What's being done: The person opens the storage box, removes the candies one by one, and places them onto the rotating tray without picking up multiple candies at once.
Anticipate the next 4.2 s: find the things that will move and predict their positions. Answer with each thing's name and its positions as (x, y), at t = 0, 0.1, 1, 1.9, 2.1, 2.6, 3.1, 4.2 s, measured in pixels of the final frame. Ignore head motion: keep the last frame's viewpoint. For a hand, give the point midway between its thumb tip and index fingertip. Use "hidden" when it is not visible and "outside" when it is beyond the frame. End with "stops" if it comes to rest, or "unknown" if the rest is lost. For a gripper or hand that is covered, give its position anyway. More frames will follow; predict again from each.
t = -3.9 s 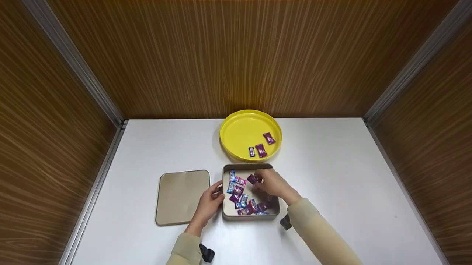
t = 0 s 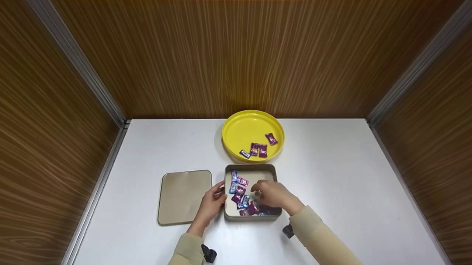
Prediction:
small pale blue and white candy: (255, 205) (255, 205) hidden hidden (255, 200) (259, 187) (270, 165) (270, 154)
right hand: (258, 194) (257, 197) (256, 200) (257, 199) (258, 196) (265, 183) (277, 162) (281, 149)

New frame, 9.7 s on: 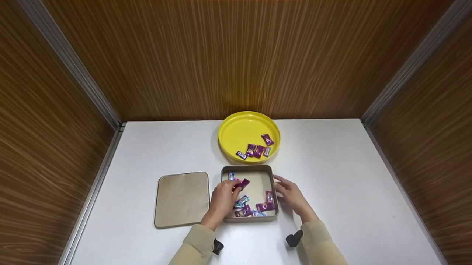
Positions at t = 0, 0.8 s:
purple wrapped candy: (243, 184) (231, 155)
left hand: (245, 183) (233, 156)

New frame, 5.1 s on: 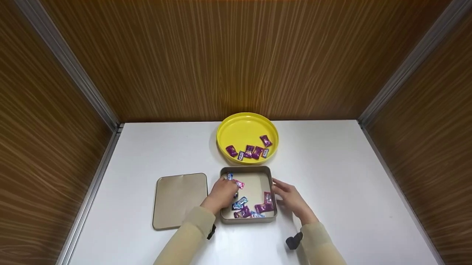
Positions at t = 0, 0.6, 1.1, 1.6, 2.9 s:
light blue wrapped candy: (236, 195) (239, 190) (238, 186) (235, 179) (232, 153)
left hand: (237, 192) (242, 190) (245, 184) (242, 178) (234, 154)

